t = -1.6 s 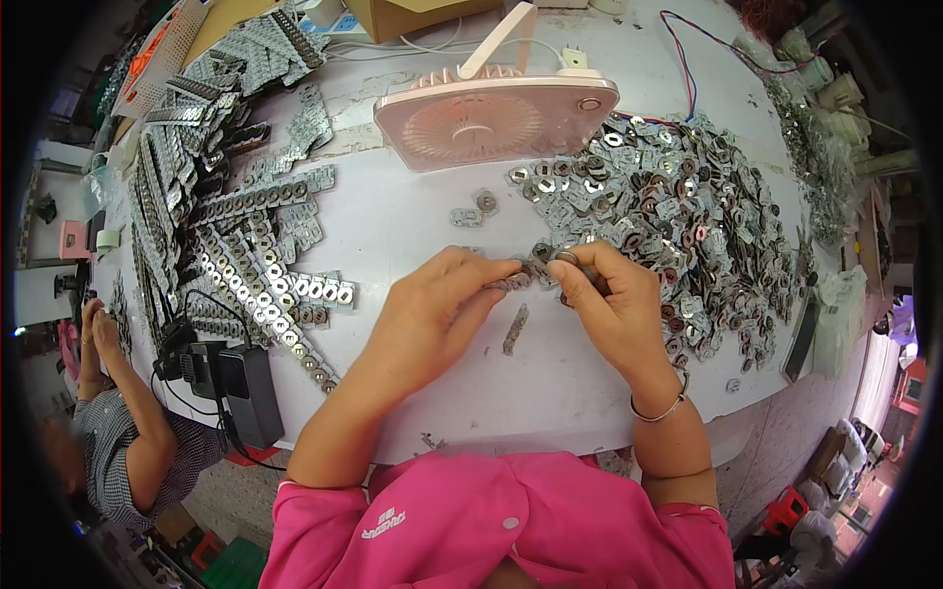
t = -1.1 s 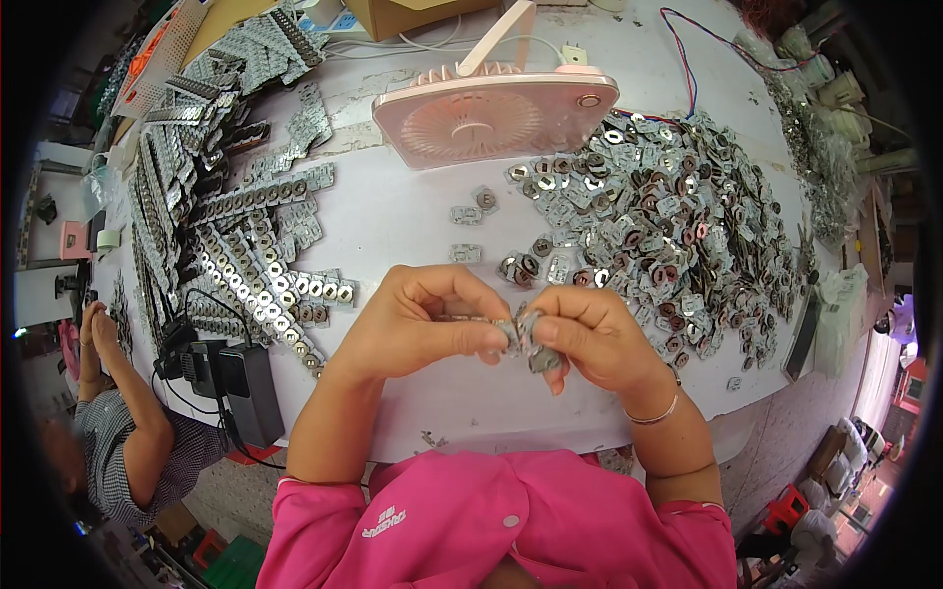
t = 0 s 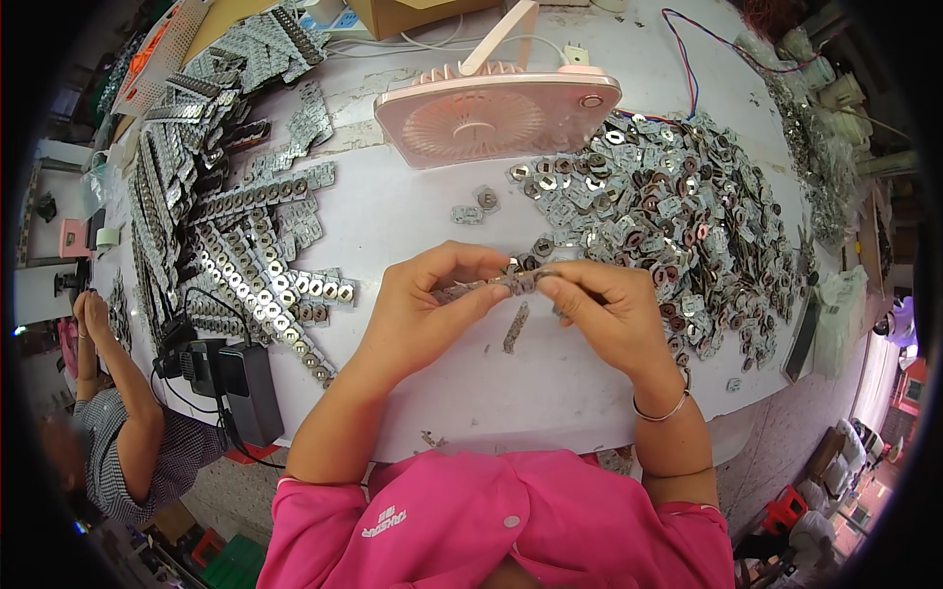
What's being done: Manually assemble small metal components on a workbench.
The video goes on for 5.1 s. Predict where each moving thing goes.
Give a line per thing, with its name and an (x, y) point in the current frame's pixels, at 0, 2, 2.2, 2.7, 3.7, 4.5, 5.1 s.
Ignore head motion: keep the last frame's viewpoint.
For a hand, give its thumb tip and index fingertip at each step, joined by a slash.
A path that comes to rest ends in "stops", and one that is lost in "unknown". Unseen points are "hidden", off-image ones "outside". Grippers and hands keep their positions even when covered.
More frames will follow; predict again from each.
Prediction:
short metal strip of stamped parts: (486, 287) (497, 296) (519, 279) (518, 286) (498, 288) (503, 296) (529, 282)
left hand: (503, 292)/(497, 275) (515, 301)/(503, 281) (504, 293)/(504, 284) (509, 299)/(510, 286) (498, 297)/(494, 271) (510, 309)/(513, 280) (508, 297)/(516, 278)
right hand: (550, 284)/(545, 276) (550, 277)/(542, 295) (545, 284)/(543, 299) (552, 272)/(547, 288) (542, 303)/(534, 304) (557, 288)/(548, 303) (545, 279)/(541, 301)

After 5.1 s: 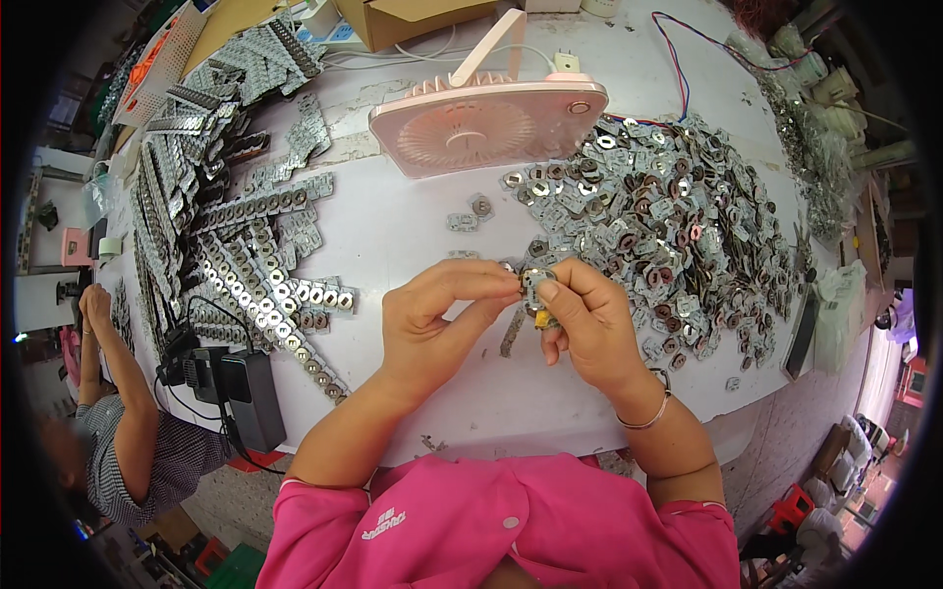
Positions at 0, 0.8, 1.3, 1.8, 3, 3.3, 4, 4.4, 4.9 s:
short metal strip of stamped parts: (525, 287) (510, 303) (515, 317) (528, 288) (518, 287) (521, 309) (534, 275) (531, 272) hidden
small hand tool with gray wrapped handle: (545, 314) (551, 314) (551, 336) (549, 322) (556, 308) (551, 336) (553, 308) (553, 308) (611, 266)
left hand: (504, 302)/(512, 283) (506, 311)/(504, 295) (510, 331)/(511, 306) (500, 297)/(507, 278) (504, 298)/(515, 274) (505, 310)/(524, 289) (512, 297)/(514, 274) (506, 294)/(509, 275) (437, 337)/(454, 319)
right hand: (541, 283)/(537, 305) (530, 313)/(532, 314) (549, 297)/(541, 319) (541, 289)/(542, 309) (535, 297)/(531, 293) (532, 307)/(527, 322) (548, 265)/(533, 282) (548, 264)/(533, 285) (592, 261)/(604, 267)

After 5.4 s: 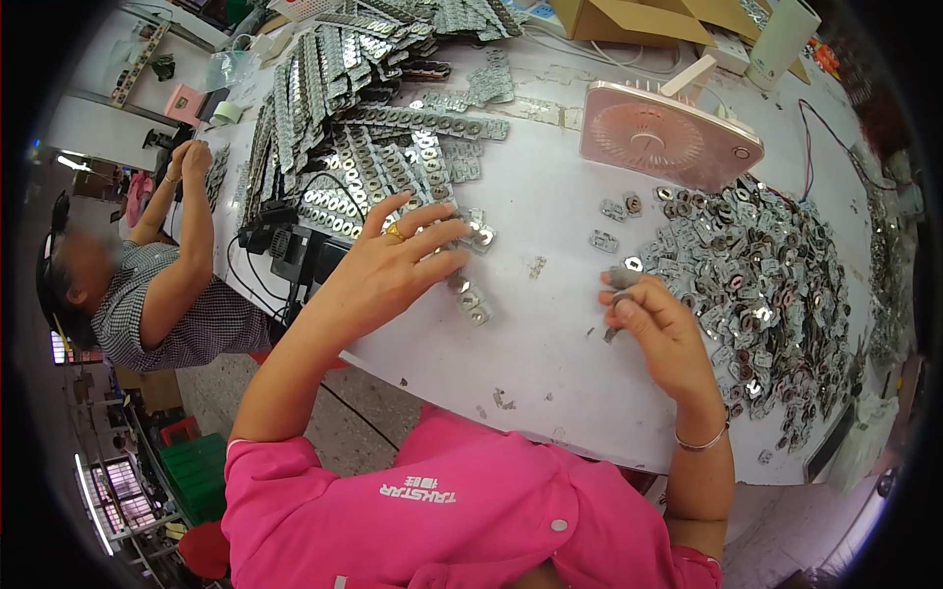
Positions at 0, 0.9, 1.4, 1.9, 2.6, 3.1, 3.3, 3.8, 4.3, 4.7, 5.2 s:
long metal strip of stamped parts: (446, 265) (546, 255) (569, 297) (558, 277) (557, 276) (555, 286) (557, 297) (555, 270) (555, 266) (544, 289) (556, 279)
small hand tool with gray wrapped handle: (623, 280) (667, 314) (641, 335) (665, 307) (677, 296) (632, 334) (638, 344) (659, 311) (681, 295) (639, 340) (650, 316)
left hand: (429, 278)/(459, 261) (592, 282)/(593, 269) (594, 329)/(600, 308) (609, 303)/(620, 286) (619, 287)/(639, 268) (593, 316)/(593, 308) (602, 326)/(602, 322) (613, 286)/(628, 269) (600, 288)/(635, 264) (591, 318)/(584, 309) (617, 308)/(622, 295)
right hand: (619, 308)/(610, 312) (646, 306)/(646, 301) (631, 325)/(628, 335) (662, 298)/(656, 307) (662, 283)/(659, 297) (631, 320)/(626, 325) (643, 315)/(623, 330) (653, 294)/(651, 309) (668, 283)/(674, 289) (630, 331)/(627, 327) (648, 298)/(643, 306)

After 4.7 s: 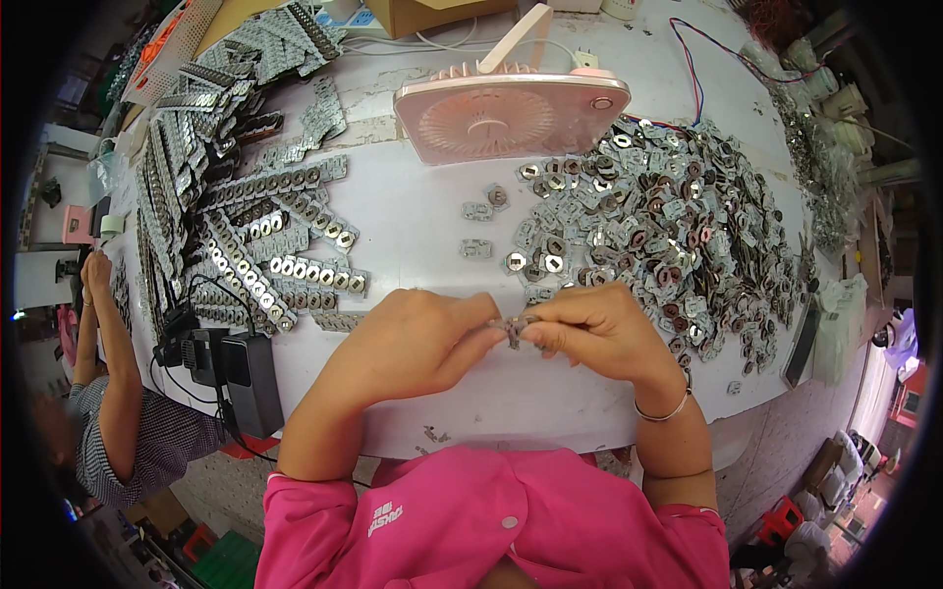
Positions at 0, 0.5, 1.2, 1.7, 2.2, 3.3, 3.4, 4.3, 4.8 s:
long metal strip of stamped parts: (427, 322) (434, 311) (440, 301) (457, 290) (463, 341) (454, 304) (452, 308) (450, 330) (440, 310)
small hand tool with gray wrapped handle: (547, 339) (550, 310) (556, 308) (575, 270) (543, 362) (568, 272) (568, 280) (535, 350) (564, 304)
left hand: (488, 333)/(478, 326) (509, 316)/(510, 303) (504, 293)/(516, 271) (483, 298)/(503, 270) (496, 354)/(497, 347) (493, 304)/(510, 275) (494, 307)/(508, 279) (495, 345)/(485, 346) (498, 308)/(505, 291)
right hand: (533, 334)/(530, 328) (540, 294)/(541, 302) (545, 289)/(548, 304) (561, 268)/(570, 264) (530, 337)/(525, 349) (556, 278)/(562, 271) (552, 286)/(555, 276) (529, 332)/(526, 344) (540, 296)/(546, 305)

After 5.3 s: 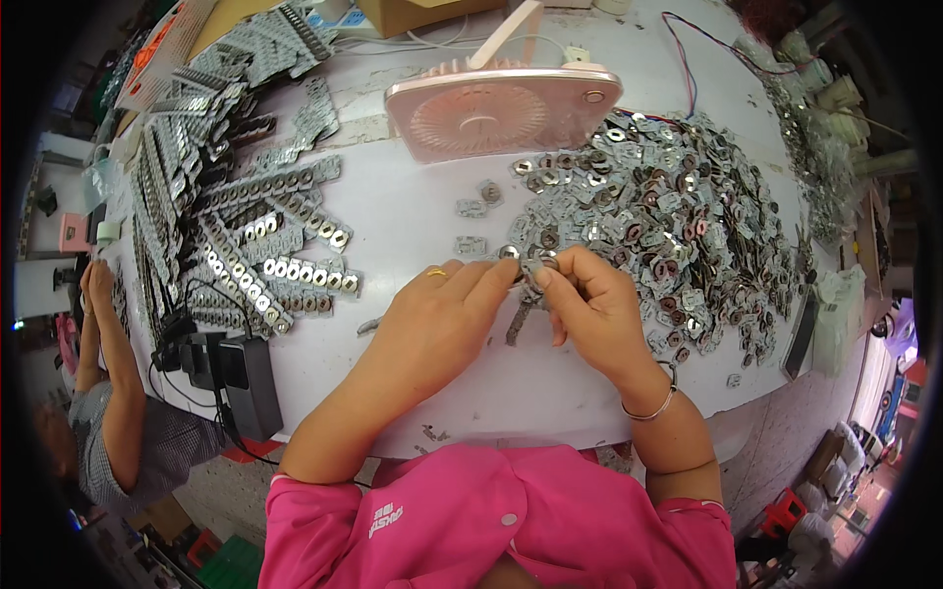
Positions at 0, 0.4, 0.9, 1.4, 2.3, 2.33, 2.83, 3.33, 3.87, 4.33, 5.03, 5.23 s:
long metal strip of stamped parts: (445, 299) (469, 297) (459, 300) (455, 315) (447, 296) (446, 297) (467, 294) (483, 290) (480, 321) (482, 296) (492, 288) (499, 279)
small hand tool with gray wrapped handle: (563, 280) hidden hidden hidden (562, 290) (561, 292) (576, 280) (578, 288) (560, 315) (565, 296) (580, 279) (578, 276)
left hand: (489, 296)/(511, 266) (470, 303)/(468, 304) (462, 299)/(449, 314) (461, 317)/(448, 326) (495, 298)/(500, 283) (496, 298)/(501, 282) (502, 291)/(520, 259) (496, 299)/(500, 278) (499, 333)/(500, 324) (502, 301)/(508, 286) (503, 298)/(520, 274) (492, 298)/(501, 274)
right hand: (545, 275)/(549, 286) (509, 306)/(507, 301) (507, 310)/(511, 317) (499, 329)/(498, 338) (538, 288)/(544, 298) (540, 287)/(545, 299) (549, 273)/(553, 283) (554, 283)/(555, 278) (534, 317)/(538, 319) (544, 290)/(553, 300) (554, 272)/(563, 282) (557, 273)/(562, 267)

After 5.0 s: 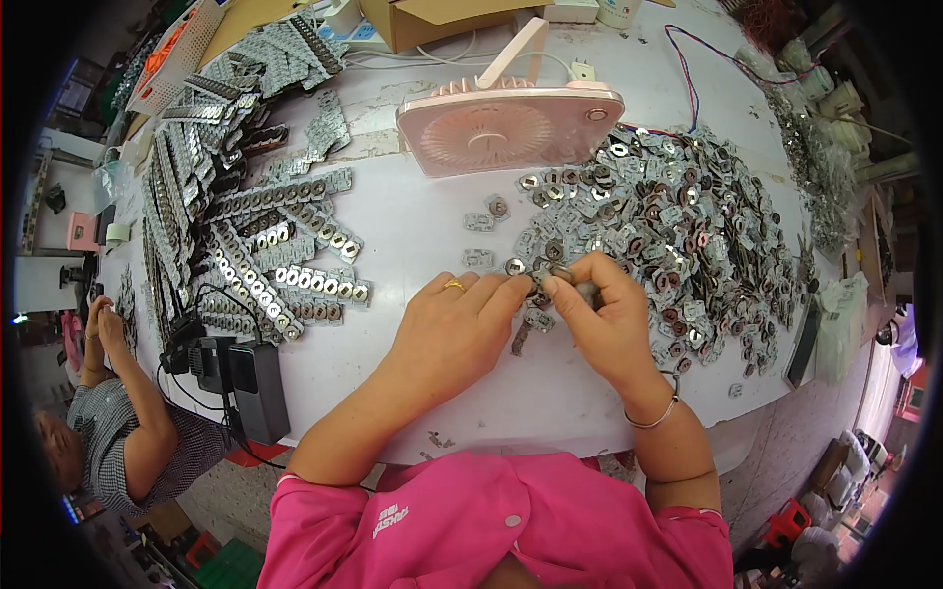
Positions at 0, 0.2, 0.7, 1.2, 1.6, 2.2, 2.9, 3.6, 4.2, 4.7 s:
long metal strip of stamped parts: (494, 297) (500, 288) (483, 339) (484, 284) (499, 287) (496, 282) (482, 311) (476, 306) (522, 286) (488, 279)
small hand tool with gray wrapped handle: (579, 290) (576, 287) (546, 355) (543, 335) (565, 300) (581, 276) (565, 332) (556, 315) (568, 307) (559, 292)
left hand: (503, 307)/(521, 284) (493, 307)/(502, 283) (507, 353)/(501, 345) (498, 292)/(504, 270) (509, 299)/(511, 282) (487, 297)/(509, 264) (481, 322)/(481, 300) (507, 318)/(512, 300) (516, 294)/(525, 280) (501, 290)/(496, 278)
right hand: (554, 283)/(562, 293) (557, 284)/(562, 278) (531, 336)/(538, 350) (527, 320)/(534, 325) (552, 288)/(556, 306) (556, 274)/(567, 279) (545, 317)/(541, 320) (551, 293)/(543, 313) (559, 270)/(551, 292) (541, 290)/(533, 284)

